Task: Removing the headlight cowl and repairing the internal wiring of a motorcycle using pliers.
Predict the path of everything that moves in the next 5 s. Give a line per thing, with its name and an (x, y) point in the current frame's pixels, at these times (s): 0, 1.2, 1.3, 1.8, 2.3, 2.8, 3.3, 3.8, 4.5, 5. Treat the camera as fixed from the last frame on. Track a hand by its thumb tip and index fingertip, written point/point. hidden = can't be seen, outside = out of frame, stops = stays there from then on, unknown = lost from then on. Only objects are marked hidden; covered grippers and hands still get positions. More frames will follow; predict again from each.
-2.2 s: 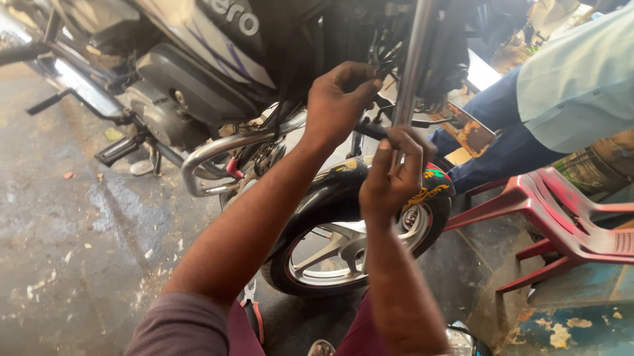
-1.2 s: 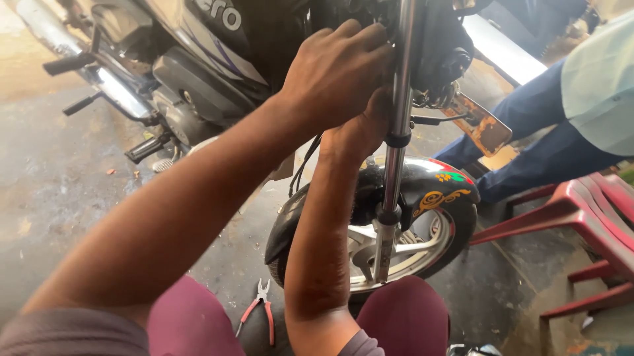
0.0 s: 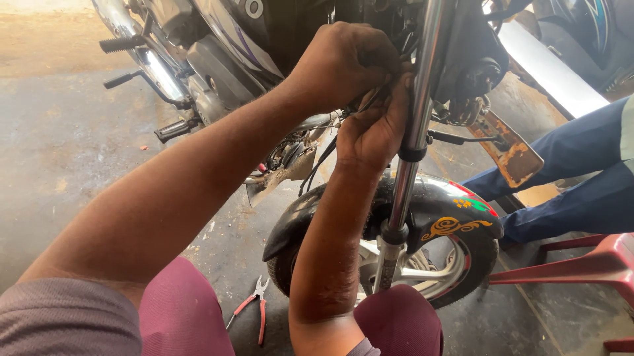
black wiring bundle: (392, 75) (410, 81) (412, 83) (404, 79) (399, 84) (397, 80) (386, 84) (388, 83) (394, 94) (388, 98)
left hand: (385, 77)/(391, 64) (402, 80)/(408, 71) (403, 81)/(407, 72) (390, 80)/(389, 70) (388, 81)/(387, 76) (395, 85)/(387, 81) (391, 72)/(385, 68) (379, 62)/(373, 57) (405, 81)/(388, 66) (404, 85)/(395, 77)
right hand: (411, 85)/(404, 71) (396, 92)/(404, 81) (400, 92)/(401, 81) (397, 96)/(395, 85) (388, 93)/(389, 83) (393, 93)/(387, 76) (400, 91)/(387, 76) (407, 95)/(398, 90) (407, 93)/(403, 83) (394, 89)/(392, 86)

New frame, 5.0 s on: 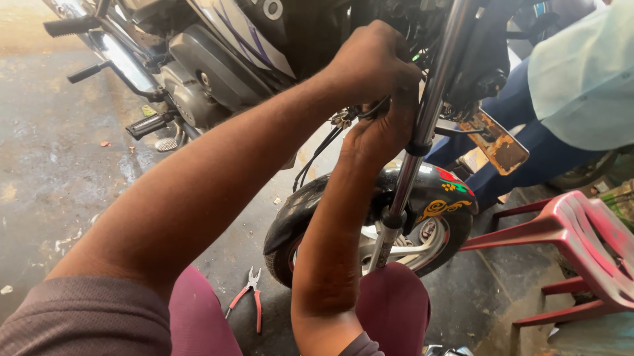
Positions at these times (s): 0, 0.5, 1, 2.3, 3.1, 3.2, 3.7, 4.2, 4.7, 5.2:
black wiring bundle: (396, 91) (393, 95) (392, 98) (392, 104) (400, 89) (400, 89) (400, 94) (399, 97) (400, 87) (388, 92)
left hand: (412, 78)/(400, 71) (408, 79)/(401, 66) (410, 82)/(402, 72) (415, 84)/(410, 78) (410, 77)/(410, 66) (412, 75)/(415, 67) (413, 79)/(416, 65) (422, 71)/(420, 65) (420, 69)/(422, 59) (412, 75)/(415, 66)
right hand: (403, 83)/(401, 80) (410, 86)/(404, 81) (411, 92)/(406, 84) (412, 94)/(406, 85) (417, 88)/(411, 79) (416, 88)/(411, 81) (413, 84)/(410, 83) (415, 81)/(412, 78) (416, 76)/(406, 78) (404, 77)/(402, 80)

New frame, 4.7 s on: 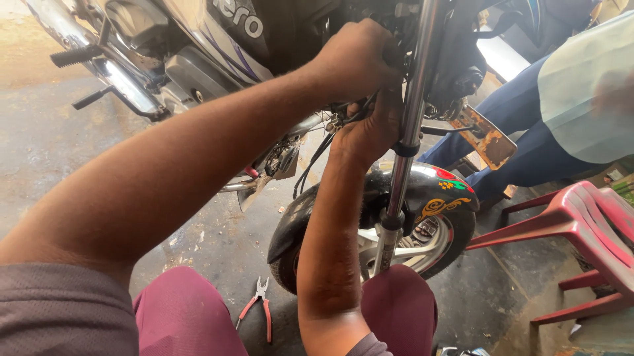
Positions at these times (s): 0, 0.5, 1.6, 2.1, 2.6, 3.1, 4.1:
black wiring bundle: (376, 97) (365, 102) (413, 80) (410, 75) (401, 72) (388, 103) (366, 93)
left hand: (394, 78)/(395, 68) (387, 84)/(389, 75) (400, 88)/(397, 81) (401, 89)/(398, 82) (402, 84)/(392, 80) (393, 92)/(405, 86) (363, 100)/(357, 93)
right hand: (390, 85)/(381, 88) (379, 87)/(378, 90) (399, 92)/(397, 89) (393, 90)/(397, 81) (393, 102)/(388, 92) (365, 147)/(374, 130) (383, 89)/(388, 92)

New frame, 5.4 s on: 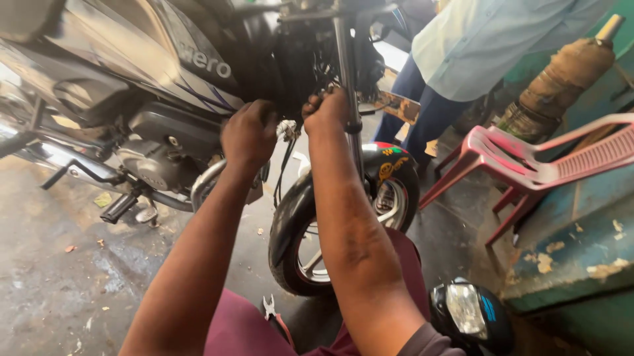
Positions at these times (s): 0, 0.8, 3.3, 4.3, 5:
small motorcycle key: hidden hidden (328, 32) (376, 40) (382, 70)
left hand: (275, 113)/(274, 105) (269, 171)/(259, 124) (339, 16)/outside (393, 33)/(379, 40) (397, 56)/(375, 72)
right hand: (334, 87)/(331, 90) (345, 108)/(336, 104) (378, 318)/(368, 319) (421, 312)/(409, 306) (306, 279)/(308, 280)

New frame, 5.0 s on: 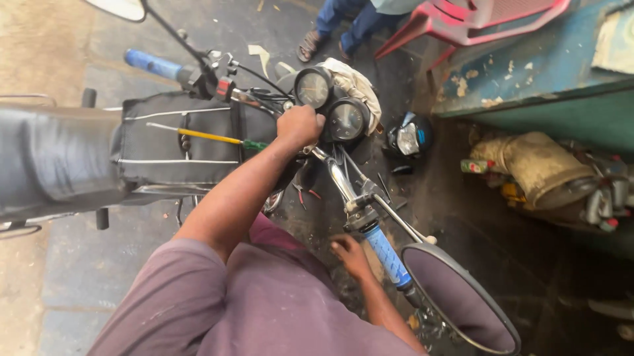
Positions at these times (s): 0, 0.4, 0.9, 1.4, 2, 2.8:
small motorcycle key: (313, 115) (311, 121) (253, 145) (193, 171) (195, 157) (185, 161)
left hand: (322, 116)/(310, 123) (316, 118)/(307, 127) (308, 145)/(309, 134) (191, 175)/(179, 173) (198, 164)/(190, 165) (180, 167)/(183, 155)
right hand: (333, 244)/(332, 239) (302, 244)/(301, 237) (282, 253)/(284, 246) (253, 244)/(255, 238) (190, 160)/(184, 147) (225, 157)/(226, 145)

